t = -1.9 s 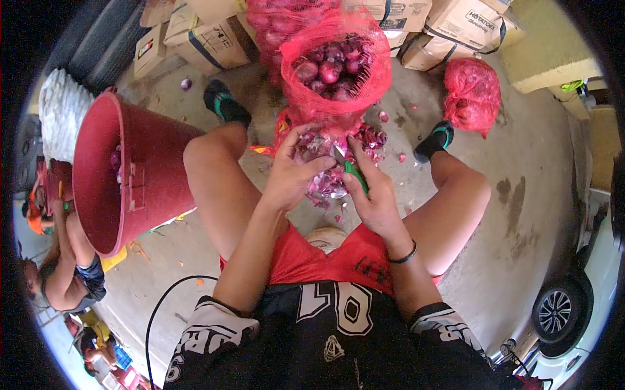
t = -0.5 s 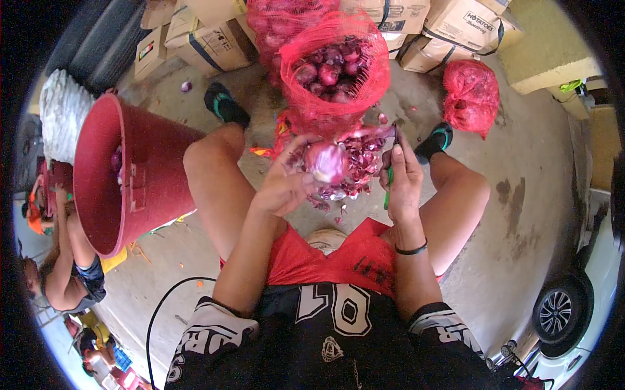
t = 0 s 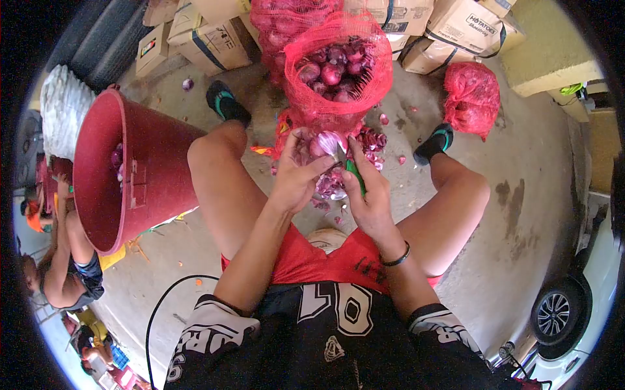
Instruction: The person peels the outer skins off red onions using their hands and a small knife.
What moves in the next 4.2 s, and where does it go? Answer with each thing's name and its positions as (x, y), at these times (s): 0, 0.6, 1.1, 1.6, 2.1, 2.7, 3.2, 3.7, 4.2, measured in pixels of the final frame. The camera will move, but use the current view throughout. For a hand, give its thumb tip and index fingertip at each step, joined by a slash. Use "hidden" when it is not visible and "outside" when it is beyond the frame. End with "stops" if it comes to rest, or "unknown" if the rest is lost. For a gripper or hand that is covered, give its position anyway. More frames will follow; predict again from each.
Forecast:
green-handled utility knife: (351, 168) (361, 190) (397, 163) (350, 164) (354, 171) (386, 165) (392, 153) (384, 163) (375, 170)
red onion: (327, 147) (328, 149) (328, 160) (329, 146) (332, 150) (329, 158) (336, 159) (343, 170) (342, 169)
left hand: (329, 161)/(312, 132) (320, 159)/(316, 126) (318, 165)/(321, 134) (327, 150)/(317, 132) (326, 152)/(321, 130) (322, 160)/(327, 134) (335, 172)/(332, 138) (342, 186)/(344, 149) (346, 182)/(347, 152)
right hand: (347, 172)/(355, 139) (362, 174)/(348, 151) (404, 143)/(396, 125) (344, 170)/(356, 138) (357, 165)/(358, 138) (392, 151)/(383, 133) (379, 158)/(390, 132) (366, 165)/(369, 168) (361, 165)/(368, 160)

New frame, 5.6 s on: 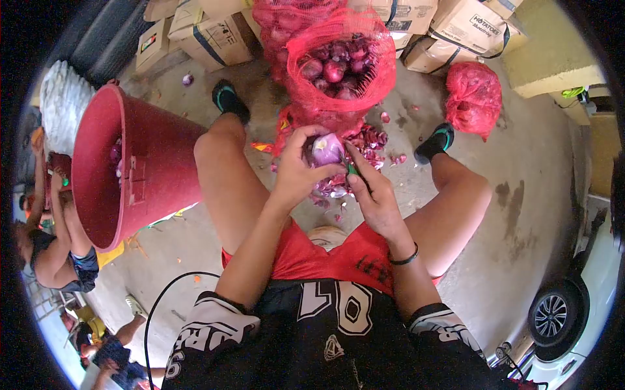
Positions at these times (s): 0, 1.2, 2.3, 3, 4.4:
green-handled utility knife: (352, 169) (351, 168) (378, 179) (359, 166) (586, 293)
left hand: (342, 170)/(327, 135) (336, 165)/(327, 132) (339, 167)/(322, 126) (331, 157)/(320, 127) (343, 68)/(334, 57)
right hand: (352, 176)/(352, 148) (354, 172)/(352, 147) (380, 161)/(376, 139) (356, 174)/(364, 142) (534, 362)/(518, 274)

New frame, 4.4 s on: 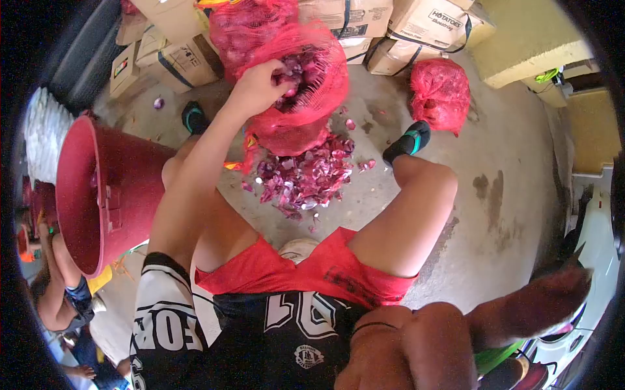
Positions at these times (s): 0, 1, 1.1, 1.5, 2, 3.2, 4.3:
green-handled utility knife: (498, 355) (310, 176) (301, 181) (298, 182) (301, 181) (331, 188) (298, 180)
red onion: (285, 78) (269, 146) (268, 157) (278, 166) (277, 173) (280, 175) (272, 164)
left hand: (289, 84)/(282, 74) (275, 164)/(260, 126) (276, 172)/(264, 138) (279, 180)/(275, 149) (266, 171)/(277, 157) (279, 192)/(280, 159) (279, 168)/(270, 150)
right hand: outside/(323, 328) (310, 184)/(313, 155) (300, 190)/(306, 156) (295, 192)/(299, 154) (298, 189)/(298, 163) (334, 163)/(320, 151) (293, 187)/(309, 146)

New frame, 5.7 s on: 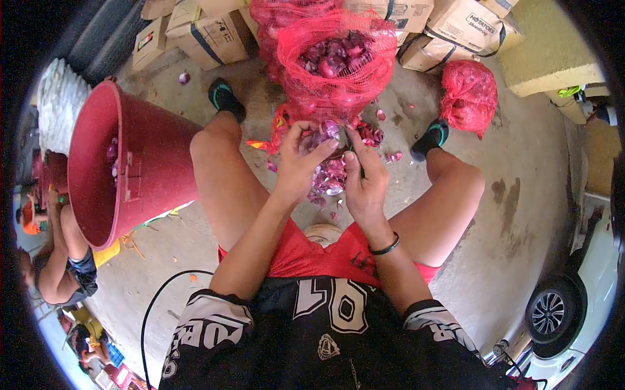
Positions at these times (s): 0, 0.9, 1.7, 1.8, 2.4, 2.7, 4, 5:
green-handled utility knife: (355, 161) (346, 165) (349, 160) (348, 160) (398, 151) (373, 152) (348, 146) (361, 154)
left hand: (333, 143)/(319, 129) (317, 137)/(315, 108) (324, 144)/(316, 115) (325, 144)/(316, 116) (313, 150)/(321, 120) (322, 142)/(318, 114) (332, 149)/(317, 112) (319, 136)/(323, 114)
right hand: (348, 155)/(352, 130) (345, 174)/(366, 131) (345, 169)/(344, 141) (346, 170)/(344, 142) (398, 134)/(399, 118) (361, 151)/(371, 133) (347, 155)/(355, 131) (360, 162)/(367, 136)

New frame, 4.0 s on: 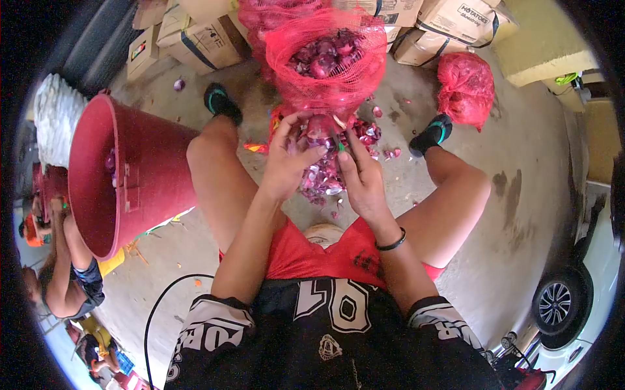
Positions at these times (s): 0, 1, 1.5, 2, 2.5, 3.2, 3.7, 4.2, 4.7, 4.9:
green-handled utility knife: (341, 147) (354, 155) (367, 142) (347, 162) (366, 156) (382, 161) (377, 154) (391, 150) (416, 163) (383, 153)
red onion: (320, 133) (320, 138) (319, 147) (321, 147) (335, 156) (327, 145) (334, 149) (338, 150) (333, 150) (330, 145)
left hand: (324, 151)/(308, 114) (310, 139)/(314, 117) (296, 127)/(319, 122) (310, 136)/(319, 127) (323, 161)/(330, 126) (330, 162)/(326, 121) (343, 172)/(335, 129) (340, 168)/(338, 129) (319, 147)/(332, 132) (314, 138)/(330, 130)
right hand: (340, 156)/(347, 131) (353, 163)/(360, 136) (366, 148)/(371, 123) (345, 170)/(345, 138) (368, 152)/(364, 133) (390, 141)/(382, 123) (356, 149)/(354, 149) (379, 142)/(372, 143) (431, 136)/(416, 135) (372, 153)/(383, 130)

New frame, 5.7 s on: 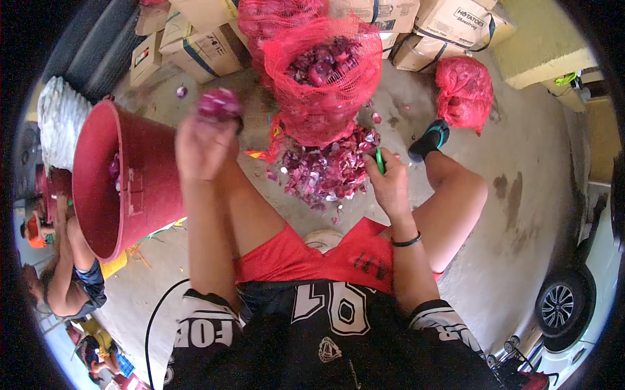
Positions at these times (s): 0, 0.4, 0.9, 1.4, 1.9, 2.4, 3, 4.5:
green-handled utility knife: (379, 160) (365, 161) (353, 171) (356, 169) (340, 166) (341, 168) (344, 162) (339, 163)
red onion: hidden hidden hidden (312, 69) (309, 139) (312, 150) (321, 156) (319, 145)
left hand: (190, 109)/(210, 94) (178, 45)/(196, 30) (328, 90)/(327, 91) (318, 77)/(313, 57) (312, 154)/(298, 120) (321, 163)/(309, 135) (324, 160)/(315, 142) (321, 154)/(307, 134)
right hand: (368, 158)/(372, 159) (348, 164)/(360, 166) (343, 176)/(348, 160) (346, 167)/(353, 146) (339, 174)/(345, 145) (336, 175)/(341, 145) (341, 166)/(343, 147) (336, 168)/(341, 139)

